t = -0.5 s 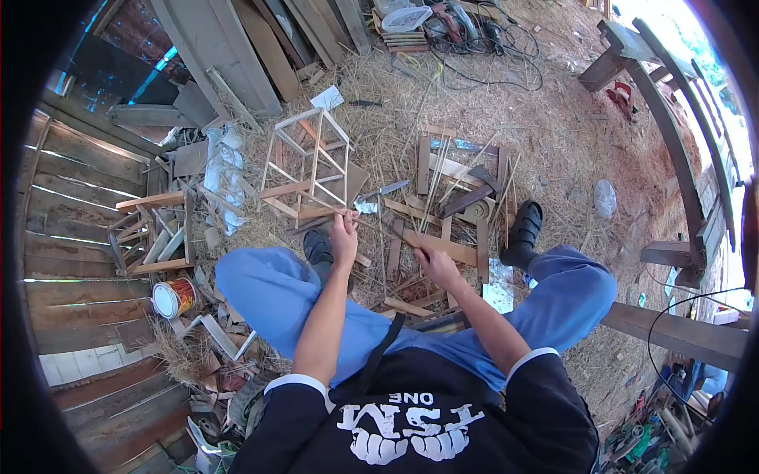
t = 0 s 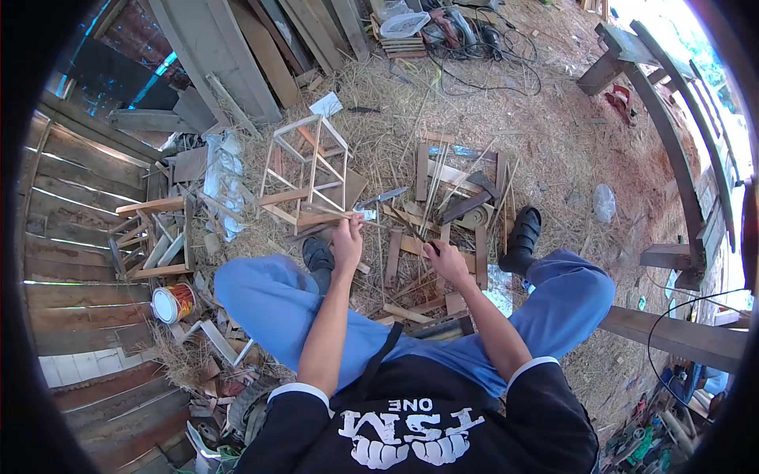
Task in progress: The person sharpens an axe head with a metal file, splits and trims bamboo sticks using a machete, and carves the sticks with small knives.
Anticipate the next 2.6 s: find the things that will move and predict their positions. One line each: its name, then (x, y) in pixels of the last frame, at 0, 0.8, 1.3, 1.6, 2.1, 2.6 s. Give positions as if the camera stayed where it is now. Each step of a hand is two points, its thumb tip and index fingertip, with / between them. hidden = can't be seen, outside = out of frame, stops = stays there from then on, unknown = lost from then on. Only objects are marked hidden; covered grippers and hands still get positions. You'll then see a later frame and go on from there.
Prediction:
dark-bladed machete: (410, 226) (394, 239) (385, 211) (399, 248) (414, 227) (418, 240)
thin bamboo stick: (349, 218) (346, 220) (339, 223) (347, 228) (355, 216) (361, 228)
left hand: (356, 216)/(359, 216) (354, 218)/(357, 219) (345, 221)/(349, 223) (353, 226)/(358, 228) (368, 217)/(370, 218) (375, 229)/(377, 226)
right hand: (427, 245)/(432, 249) (420, 260)/(424, 258) (414, 243)/(412, 241) (422, 263)/(427, 265) (430, 247)/(432, 249) (429, 255)/(434, 257)

